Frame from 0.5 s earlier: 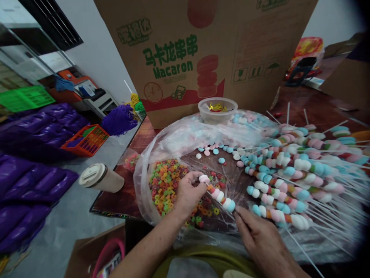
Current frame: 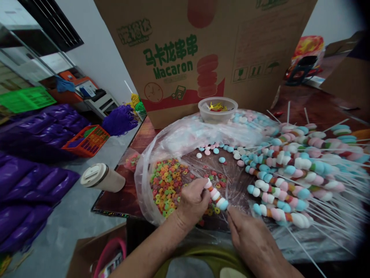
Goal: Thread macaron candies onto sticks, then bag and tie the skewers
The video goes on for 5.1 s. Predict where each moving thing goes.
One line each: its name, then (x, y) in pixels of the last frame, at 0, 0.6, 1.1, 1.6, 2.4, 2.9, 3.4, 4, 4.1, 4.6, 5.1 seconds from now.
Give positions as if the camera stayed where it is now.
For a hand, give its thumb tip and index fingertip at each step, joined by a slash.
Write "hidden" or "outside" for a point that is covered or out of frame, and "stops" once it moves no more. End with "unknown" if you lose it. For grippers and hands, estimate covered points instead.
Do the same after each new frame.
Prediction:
macaron candy skewer: (216, 195) (212, 190) (214, 186) hidden hidden hidden hidden hidden hidden hidden hidden
macaron candy skewer: hidden hidden hidden (224, 206) (214, 188) (207, 174) (215, 175) (213, 186) (212, 190) (211, 192) (210, 196)
left hand: (204, 190)/(211, 183) (204, 169)/(210, 175) (209, 169)/(211, 177) (198, 178)/(199, 177) (200, 158)/(200, 156) (208, 181)/(209, 174) (213, 190)/(211, 180) (205, 186)/(203, 181) (205, 186)/(203, 183) (204, 191)/(206, 188) (210, 203)/(215, 201)
right hand: (231, 216)/(229, 223) (227, 208)/(224, 215) (223, 204)/(216, 206) (309, 169)/(304, 178) (217, 159)/(214, 158) (213, 184)/(204, 171) (213, 183)/(208, 182) (224, 197)/(213, 184) (229, 206)/(215, 191) (235, 213)/(218, 195) (230, 213)/(220, 205)

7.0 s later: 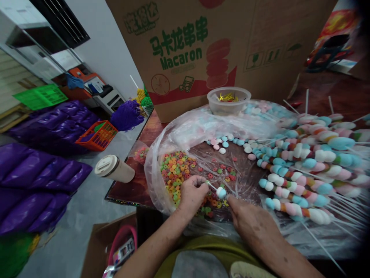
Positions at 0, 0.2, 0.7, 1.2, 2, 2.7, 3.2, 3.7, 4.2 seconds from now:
macaron candy skewer: (221, 193) (222, 195) (222, 193) (226, 191) (220, 190) (221, 148) (228, 162) (226, 160) (225, 180)
left hand: (206, 186)/(208, 184) (206, 188)/(210, 186) (205, 185)/(207, 182) (200, 180)/(203, 177) (216, 185)/(213, 184) (214, 150)/(214, 150) (217, 168)/(217, 167) (221, 174)/(219, 166) (211, 170)/(208, 161)
right hand: (236, 207)/(231, 208) (238, 209)/(230, 208) (239, 208)/(232, 209) (234, 202)/(231, 207) (234, 204)/(228, 203) (223, 154)/(223, 153) (226, 173)/(227, 169) (220, 172)/(222, 170) (239, 195)/(230, 192)

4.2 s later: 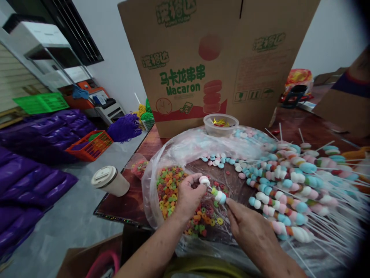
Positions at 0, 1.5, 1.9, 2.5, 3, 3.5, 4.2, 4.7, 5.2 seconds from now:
macaron candy skewer: (219, 196) (206, 194) (230, 191) (211, 212) (211, 217) (210, 217) (212, 210) (212, 205) (227, 158)
left hand: (206, 185)/(204, 177) (203, 182)/(204, 185) (197, 186)/(196, 183) (199, 204)/(200, 204) (199, 211)/(201, 208) (199, 214)/(204, 213) (202, 198)/(201, 198) (207, 187)/(212, 195) (216, 162)/(217, 162)
right hand: (231, 210)/(223, 208) (213, 207)/(206, 207) (234, 207)/(230, 208) (225, 227)/(221, 232) (229, 236)/(224, 241) (225, 232)/(219, 236) (223, 224)/(219, 230) (220, 218)/(217, 227) (226, 168)/(223, 169)

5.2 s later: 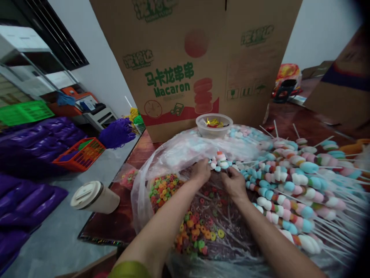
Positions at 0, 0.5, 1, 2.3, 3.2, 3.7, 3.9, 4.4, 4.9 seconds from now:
macaron candy skewer: (223, 162) (219, 167) (211, 179) (208, 213) (204, 213) (194, 201) (193, 205) (218, 193) hidden
left hand: (211, 167)/(213, 166) (203, 179)/(201, 181) (215, 204)/(215, 191) (200, 214)/(203, 201) (196, 193)/(201, 199) unknown
right hand: (223, 173)/(220, 174) (217, 178)/(219, 181) (209, 194)/(210, 198) (226, 236)/(221, 240) (217, 235)/(211, 238) (211, 225)/(210, 235) (211, 228)/(209, 238) (243, 233)/(231, 231) unknown

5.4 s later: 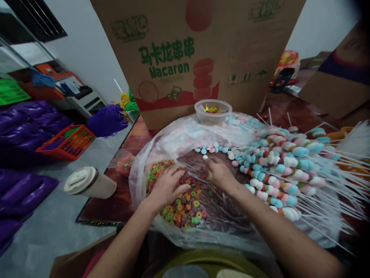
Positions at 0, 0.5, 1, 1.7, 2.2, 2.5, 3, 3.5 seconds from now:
clear plastic bowl of gold twist ties: (213, 111) (213, 111) (213, 111) (213, 111) (213, 111) (213, 111) (212, 112) (202, 164)
gold and red twist tie packet: hidden hidden hidden hidden hidden hidden (211, 111) (201, 166)
left hand: (187, 187)/(187, 174) (191, 155)/(191, 146) (217, 174)/(215, 177) unknown
right hand: (205, 170)/(202, 167) (183, 184)/(182, 177) outside outside unknown

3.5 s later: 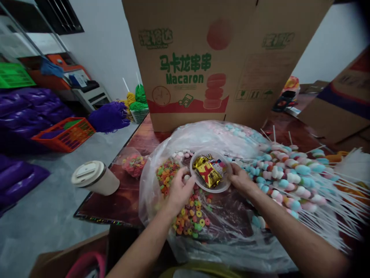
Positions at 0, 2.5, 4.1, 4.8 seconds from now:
gold and red twist tie packet: (209, 173) (256, 179) (224, 199) (227, 208)
stack of clear printed candy bags: (220, 167) (258, 163) (245, 206) (240, 203)
right hand: (225, 171)/(222, 164) (263, 176)/(264, 173) (222, 189)/(214, 188) (245, 187)/(246, 197)

